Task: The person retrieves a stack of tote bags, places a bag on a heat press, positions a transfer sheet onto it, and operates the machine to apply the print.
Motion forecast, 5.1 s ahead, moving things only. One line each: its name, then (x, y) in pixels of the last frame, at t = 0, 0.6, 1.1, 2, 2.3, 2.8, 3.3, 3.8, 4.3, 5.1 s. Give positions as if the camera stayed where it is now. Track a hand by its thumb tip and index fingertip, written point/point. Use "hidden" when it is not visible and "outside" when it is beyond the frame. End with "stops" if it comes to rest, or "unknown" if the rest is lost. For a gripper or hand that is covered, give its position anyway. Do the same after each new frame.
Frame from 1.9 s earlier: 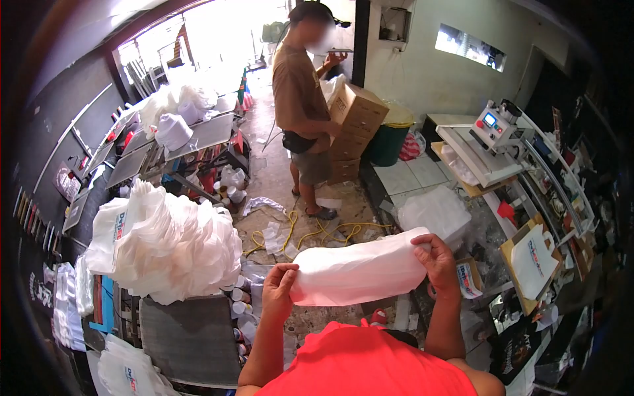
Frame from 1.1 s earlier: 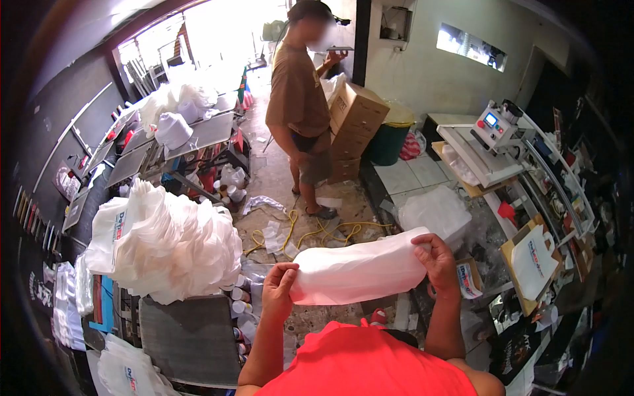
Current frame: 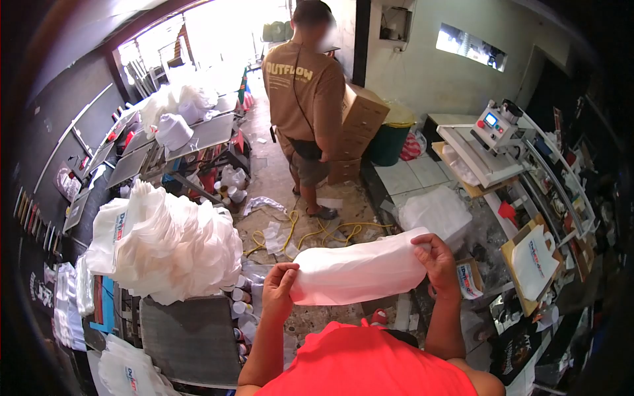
plain white tote bag: (359, 271) (354, 258) (378, 275) (379, 278) (369, 265) (319, 275) (341, 295) (361, 323) (417, 349) (386, 352)
left hand: (291, 268)/(295, 265) (288, 266)/(280, 240) (272, 278)/(262, 255) (291, 329)/(288, 328) (304, 361)/(305, 363) (335, 389)/(337, 389) (231, 393)/(220, 391) (235, 391)/(221, 389) stops
right hand: (417, 248)/(415, 242) (418, 245)/(422, 217) (419, 244)/(415, 232) (409, 265)/(412, 267) (364, 243)/(366, 242) (322, 277)/(321, 275) (337, 293)/(340, 290) (373, 316)/(377, 314) (418, 346)/(422, 344) (395, 345)/(399, 343)

